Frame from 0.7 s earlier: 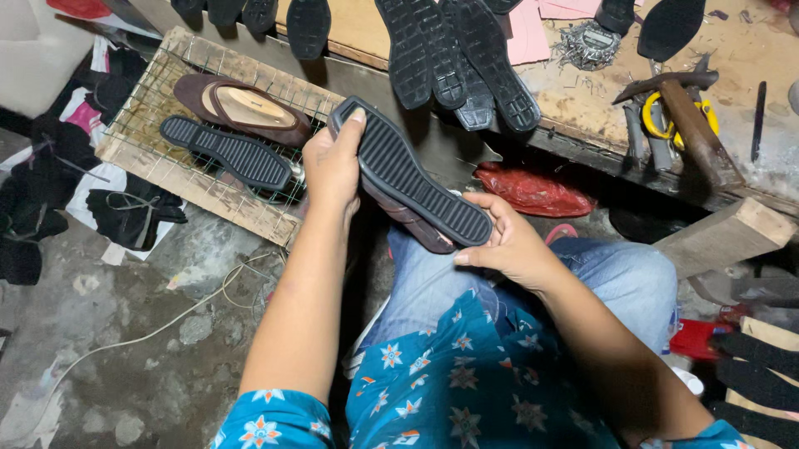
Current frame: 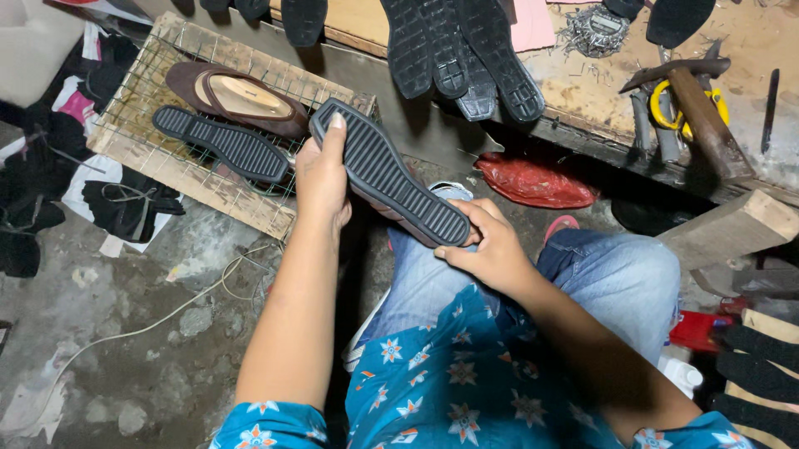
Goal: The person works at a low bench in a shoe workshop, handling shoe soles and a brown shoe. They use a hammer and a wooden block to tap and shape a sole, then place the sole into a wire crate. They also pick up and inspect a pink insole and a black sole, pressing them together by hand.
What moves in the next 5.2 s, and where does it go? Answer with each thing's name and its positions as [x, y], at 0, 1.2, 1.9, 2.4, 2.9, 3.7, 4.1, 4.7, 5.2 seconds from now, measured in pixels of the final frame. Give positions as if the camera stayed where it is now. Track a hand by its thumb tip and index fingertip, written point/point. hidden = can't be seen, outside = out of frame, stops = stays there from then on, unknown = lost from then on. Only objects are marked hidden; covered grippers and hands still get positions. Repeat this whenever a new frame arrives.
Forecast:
brown shoe with black ribbed sole: [391, 178] [430, 236] [429, 233] [430, 231] [447, 190] [444, 211] [446, 211] [442, 210] [436, 213]
left hand: [337, 121]/[352, 121] [375, 273]/[364, 253] [391, 284]/[378, 237] [436, 258]/[420, 207] [463, 239]/[420, 152] [435, 150]/[456, 140] [440, 153]/[460, 137] [462, 232]/[450, 148] [446, 218]/[437, 156]
right hand: [441, 255]/[447, 205] [508, 216]/[503, 200] [496, 203]/[490, 188] [484, 201]/[477, 185] [474, 208]/[475, 174] [466, 226]/[470, 197] [467, 219]/[472, 193] [461, 220]/[475, 189] [448, 232]/[472, 185]

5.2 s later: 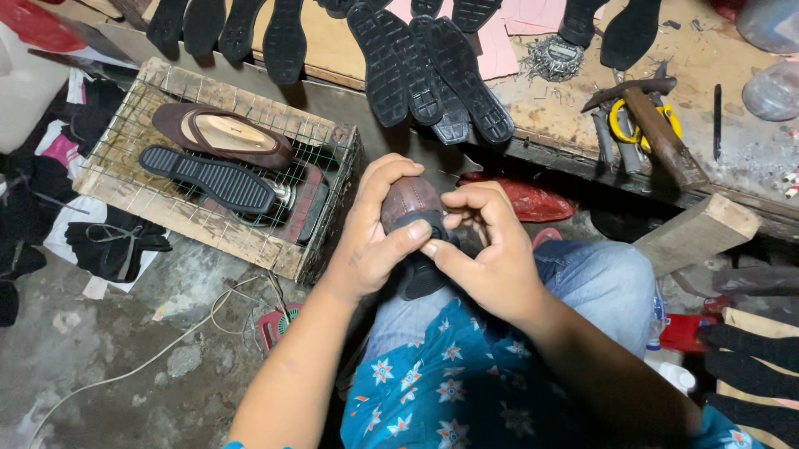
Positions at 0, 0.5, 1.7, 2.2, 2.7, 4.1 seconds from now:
brown shoe with black ribbed sole: [417, 228] [477, 247] [496, 268] stops
left hand: [426, 232]/[415, 176] [456, 251]/[439, 208] [434, 274]/[435, 250] [428, 274]/[428, 253] [455, 284]/[448, 251] [478, 288]/[474, 251]
right hand: [430, 246]/[449, 201] [467, 261]/[474, 227] [444, 276]/[454, 257] [482, 280]/[491, 244] [472, 281]/[476, 268] [501, 283]/[507, 261]

